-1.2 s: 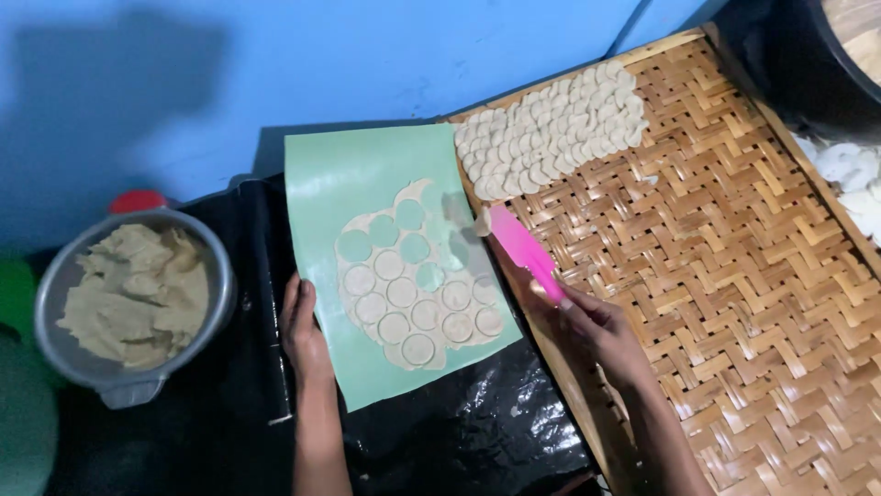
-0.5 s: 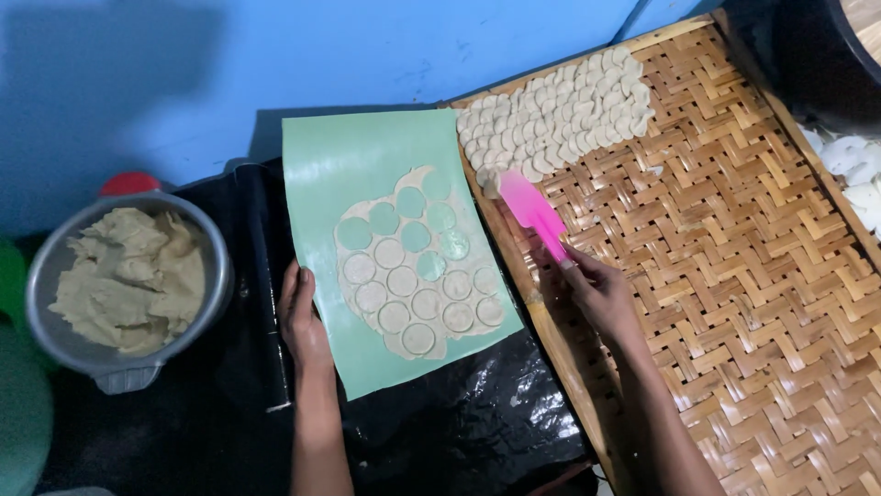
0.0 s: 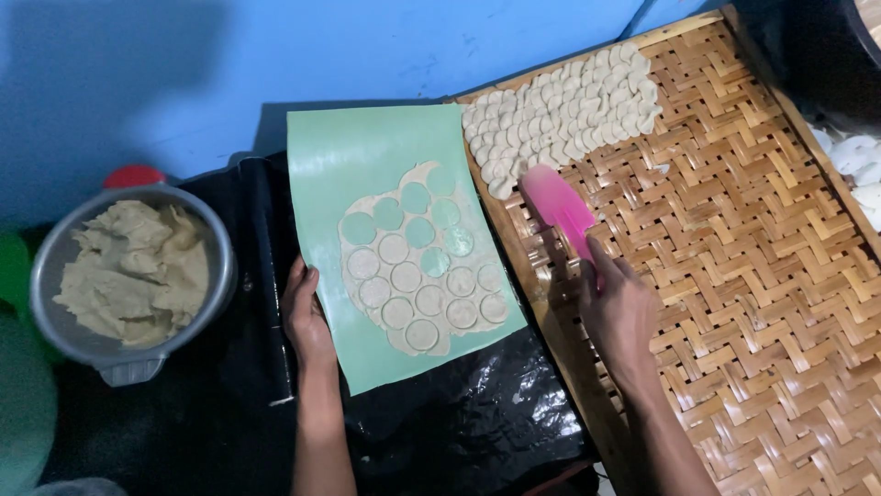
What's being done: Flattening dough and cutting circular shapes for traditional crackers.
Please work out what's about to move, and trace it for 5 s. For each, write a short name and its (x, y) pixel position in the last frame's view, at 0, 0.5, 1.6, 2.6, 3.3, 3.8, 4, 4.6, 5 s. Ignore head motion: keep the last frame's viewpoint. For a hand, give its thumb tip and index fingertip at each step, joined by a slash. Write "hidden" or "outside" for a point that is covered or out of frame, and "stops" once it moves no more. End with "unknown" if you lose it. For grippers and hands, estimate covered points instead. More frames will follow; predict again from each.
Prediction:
pink plastic spatula: (566, 214) (469, 277) (463, 280) (456, 279) (551, 206) (557, 215) (569, 207) (456, 263) (449, 268)
round dough cutout: (406, 277) (406, 277) (406, 277) (401, 267) (509, 174) (509, 181) stops
right hand: (588, 267)/(594, 240) (517, 329)/(509, 295) (512, 330)/(504, 297) (514, 328)/(499, 307) (578, 261)/(575, 243) (580, 265)/(587, 243) (591, 265)/(597, 237) (499, 312)/(495, 282) (495, 317)/(488, 285)

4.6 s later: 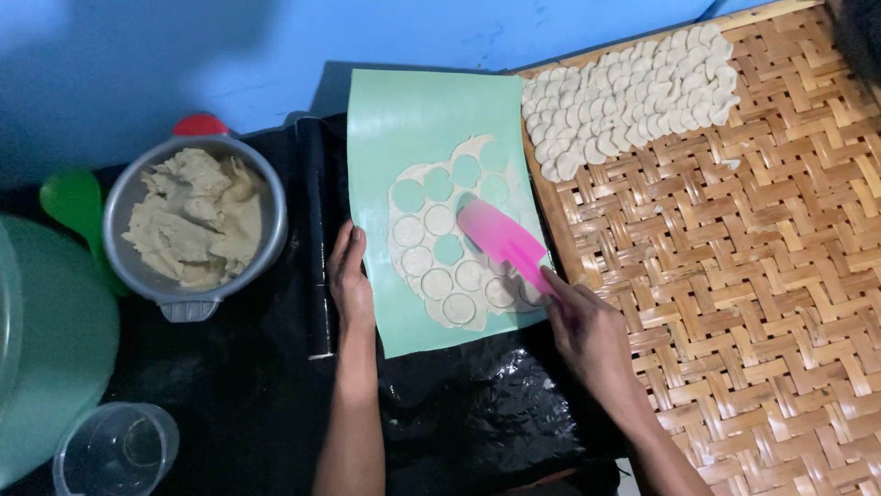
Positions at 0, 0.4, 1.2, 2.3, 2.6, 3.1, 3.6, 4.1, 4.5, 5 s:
pink plastic spatula: (508, 244) (500, 248) (501, 236) (509, 221) (504, 233) (496, 239) (515, 233) (622, 197) (624, 204) (589, 215)
round dough cutout: (439, 219) (439, 219) (439, 219) (439, 219) (439, 219) (439, 219) (466, 205) (593, 159) (586, 165) (582, 162)
right hand: (546, 299)/(546, 268) (543, 304)/(539, 270) (541, 294)/(539, 263) (543, 281)/(544, 251) (539, 289)/(539, 256) (534, 290)/(533, 263) (563, 292)/(550, 273) (636, 259)/(636, 240) (636, 263)/(643, 243) (613, 280)/(619, 246)

